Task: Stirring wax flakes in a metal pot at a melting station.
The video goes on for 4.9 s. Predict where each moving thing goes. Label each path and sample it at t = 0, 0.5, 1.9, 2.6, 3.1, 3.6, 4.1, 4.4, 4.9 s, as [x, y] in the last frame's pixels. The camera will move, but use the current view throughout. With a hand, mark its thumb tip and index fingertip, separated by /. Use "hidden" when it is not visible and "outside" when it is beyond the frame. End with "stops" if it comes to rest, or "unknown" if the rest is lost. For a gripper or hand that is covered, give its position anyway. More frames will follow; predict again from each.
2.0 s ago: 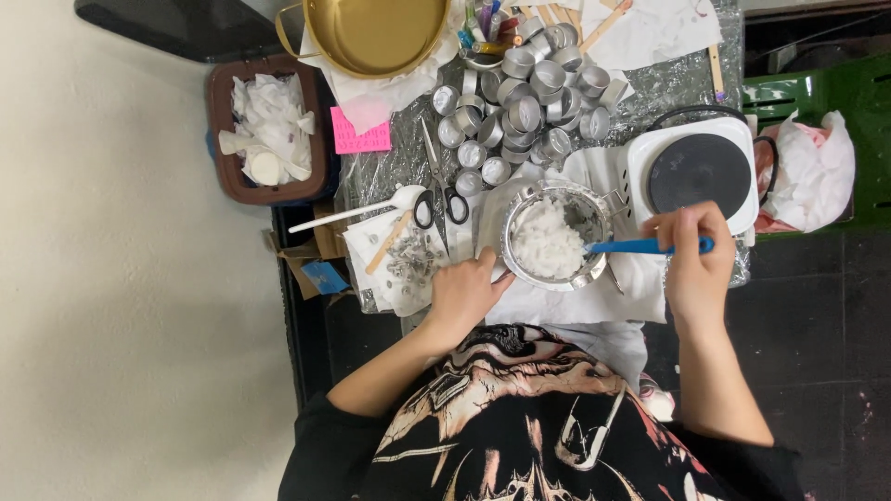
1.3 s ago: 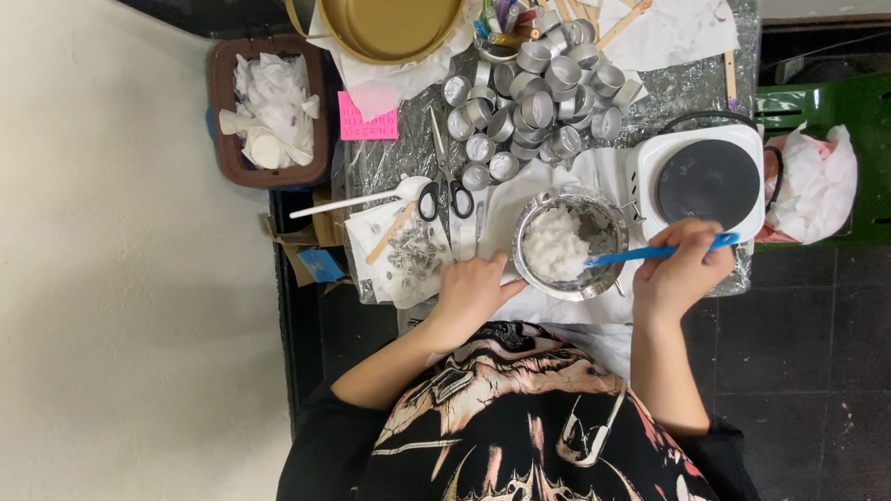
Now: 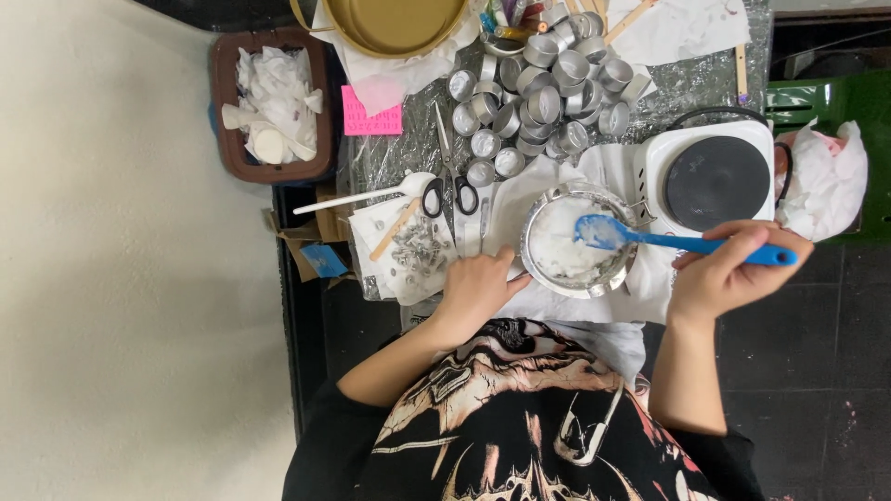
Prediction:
blue silicone spatula: [685, 244] [665, 261] [636, 282] [661, 265] [690, 258] [596, 268] [712, 271] [695, 292] [653, 295]
small steel melting pot with wax flakes: [579, 239] [576, 238] [570, 242] [570, 241] [578, 247] [575, 246] [568, 243] [565, 238] [565, 224]
left hand: [530, 279]/[501, 257] [533, 280]/[500, 264] [520, 278]/[496, 259] [523, 281]/[490, 273] [533, 316]/[512, 294] [535, 313]/[511, 292] [513, 276]/[486, 258] [511, 277]/[482, 266] [515, 273]/[484, 272]
right hand: [766, 228]/[753, 234] [716, 251]/[715, 252] [674, 252]/[656, 279] [710, 233]/[686, 257] [745, 223]/[739, 212] [601, 278]/[586, 256] [794, 305]/[728, 275] [783, 336]/[721, 306] [715, 335]/[675, 310]

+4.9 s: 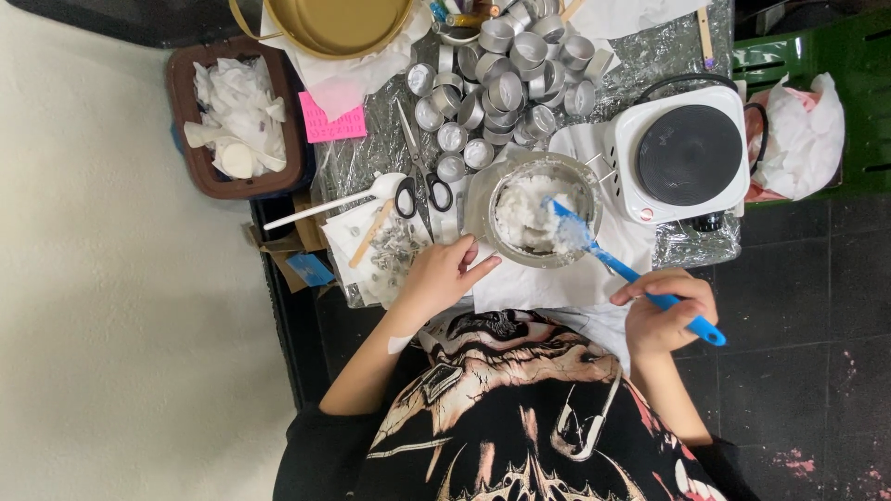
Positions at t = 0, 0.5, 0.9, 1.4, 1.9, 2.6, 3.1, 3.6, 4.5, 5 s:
blue silicone spatula: [635, 276] [668, 261] [658, 235] [620, 253] [659, 240] [591, 268] [668, 256] [647, 224] [635, 230] [573, 246]
small steel melting pot with wax flakes: [543, 209] [542, 210] [537, 207] [536, 201] [539, 205] [543, 210] [553, 222] stops
left hand: [497, 264]/[467, 265] [497, 264]/[468, 266] [493, 262]/[463, 267] [494, 260]/[468, 266] [497, 264]/[469, 263] [498, 268]/[468, 268] [502, 275]/[478, 271] [510, 275]/[477, 271] stops
right hand: [698, 311]/[658, 288] [741, 311]/[693, 279] [733, 282]/[685, 260] [667, 295]/[633, 287] [727, 290]/[681, 272] [653, 292]/[616, 296] [728, 252]/[693, 267] [691, 209]/[660, 239] [674, 206]/[649, 242] [603, 223]/[592, 254]

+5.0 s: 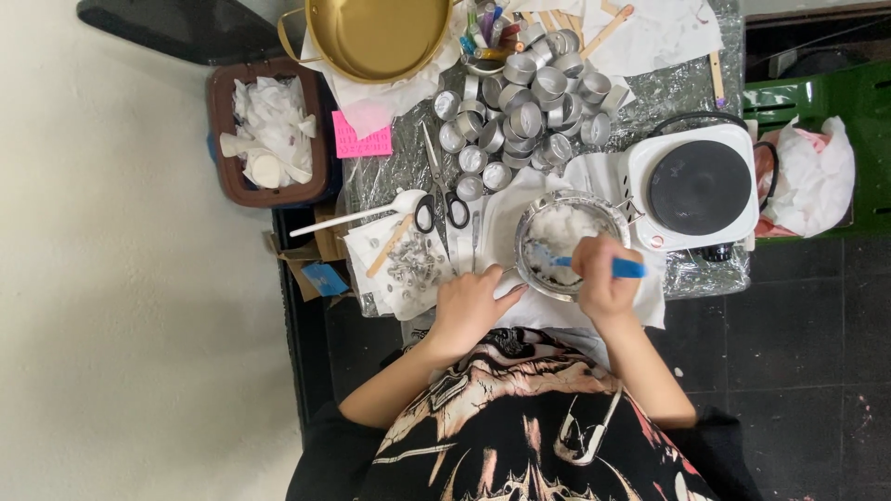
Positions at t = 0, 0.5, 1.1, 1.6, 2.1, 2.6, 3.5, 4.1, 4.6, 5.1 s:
blue silicone spatula: [588, 264] [616, 240] [624, 230] [642, 250] [649, 260] [647, 227] [641, 283] [631, 257] [637, 260] [655, 283]
right hand: [618, 242]/[606, 273] [653, 211]/[630, 241] [638, 201]/[621, 228] [660, 221]/[640, 251] [677, 249]/[665, 279] [667, 200]/[644, 238] [647, 280]/[645, 275] [656, 252]/[664, 248] [651, 251]/[666, 254] [682, 269]/[683, 288]

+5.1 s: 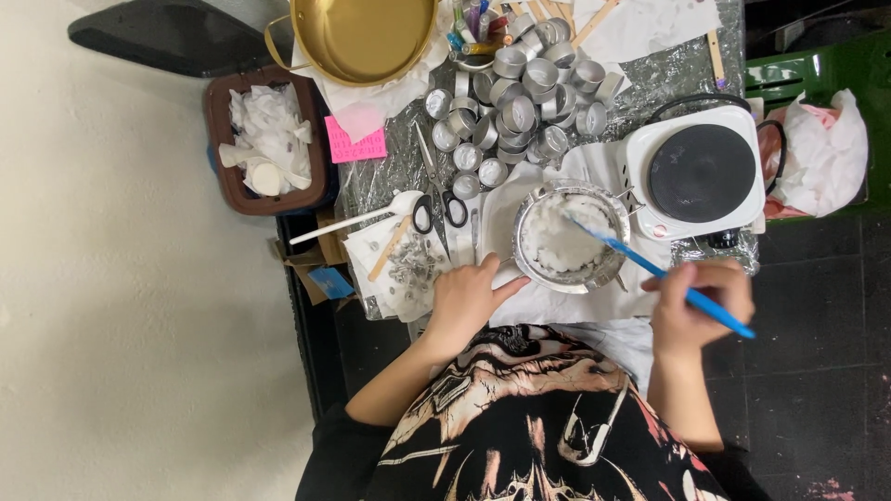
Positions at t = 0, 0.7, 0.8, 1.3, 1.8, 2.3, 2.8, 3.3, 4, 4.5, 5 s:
blue silicone spatula: [659, 273] [664, 288] [657, 274] [564, 284] [708, 260] [635, 216] [623, 253] [628, 258] [639, 247] [650, 266] [651, 269]
small steel melting pot with wax flakes: [571, 237] [572, 236] [571, 234] [571, 232] [557, 225] [545, 225] [553, 226] [559, 231] [560, 234] [562, 237] [572, 232]
left hand: [526, 283]/[490, 268] [533, 290]/[495, 270] [533, 289]/[498, 274] [532, 286]/[502, 280] [508, 275]/[486, 268] [497, 274]/[482, 269] [504, 272]/[482, 271] [508, 278]/[484, 275] [502, 280]/[482, 268] [515, 285]/[486, 273] [555, 277]/[579, 236]
right hand: [687, 257]/[688, 277] [698, 269]/[703, 289] [690, 250]/[689, 269] [542, 313]/[559, 297] [766, 280]/[751, 256] [714, 232]/[688, 226] [674, 278]/[661, 266] [678, 275]/[673, 271] [663, 246]/[663, 250] [697, 261]/[684, 266] [698, 284]/[685, 264]

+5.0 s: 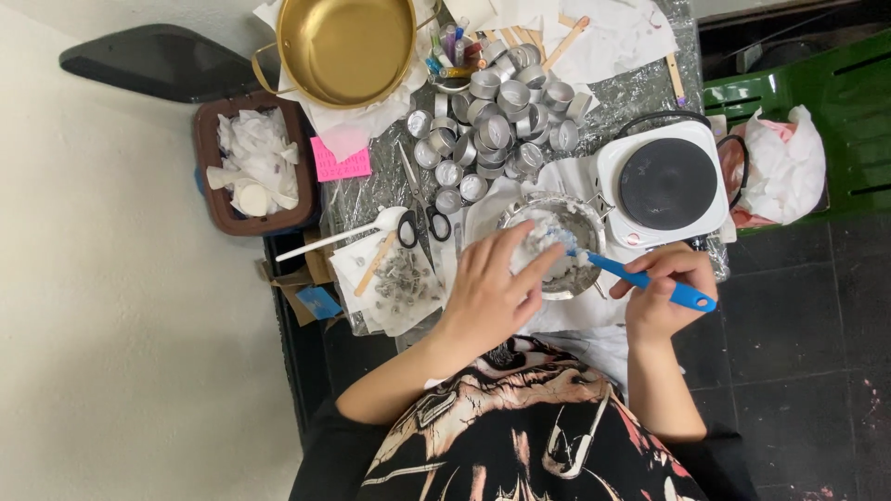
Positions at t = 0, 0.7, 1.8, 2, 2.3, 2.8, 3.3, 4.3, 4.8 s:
blue silicone spatula: [626, 273] [594, 244] [606, 239] [615, 242] [608, 242] [608, 244] [608, 244] [564, 271] [533, 256]
left hand: [536, 284]/[556, 243] [550, 304]/[528, 254] [501, 291]/[496, 253] [487, 276]/[480, 245] [476, 263]/[486, 239] [477, 272]/[475, 230] [459, 249]/[457, 239] [523, 266]/[544, 231] [543, 278]/[542, 257]
right hand: [669, 285]/[660, 267] [606, 251]/[611, 241] [634, 250]/[635, 234] [650, 258]/[650, 242] [646, 257]/[647, 242] [642, 261]/[643, 246] [644, 259]/[645, 242] [561, 313]/[572, 290] [597, 283]/[611, 275]

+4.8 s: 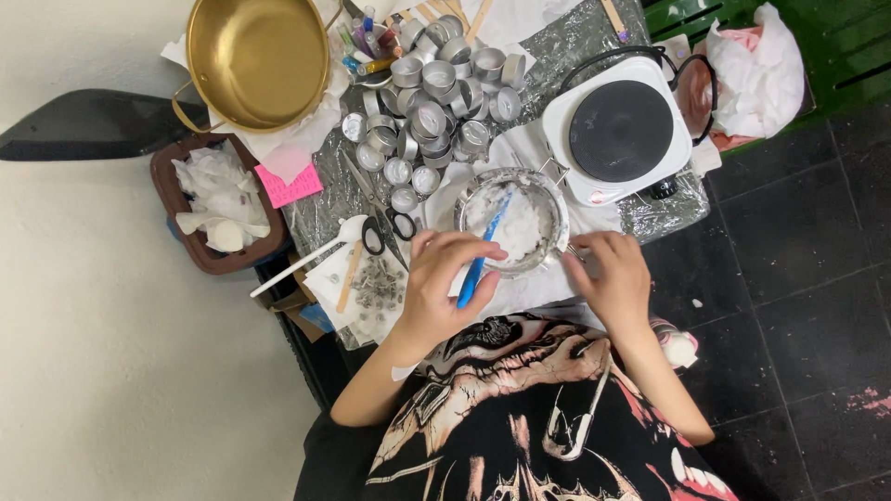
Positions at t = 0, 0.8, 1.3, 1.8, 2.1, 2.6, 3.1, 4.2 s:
blue silicone spatula: [483, 250] [460, 258] stops
thin metal tweezers: [575, 250] [560, 172] [554, 191] [551, 190] [531, 175] [539, 189] [562, 242] [565, 238]
left hand: [498, 271]/[492, 250] [447, 270]/[478, 287] [450, 264]/[477, 283] [456, 264]/[480, 281] [455, 268]/[481, 283] [462, 267]/[485, 282] [465, 263]/[483, 281] [465, 260]/[483, 280]
right hand: [574, 253]/[586, 242] [587, 167]/[589, 162] [586, 194]/[580, 187] [578, 193]/[578, 186] [564, 177]/[551, 173] [584, 201]/[560, 190] [580, 258]/[580, 253] [576, 244]/[586, 237]

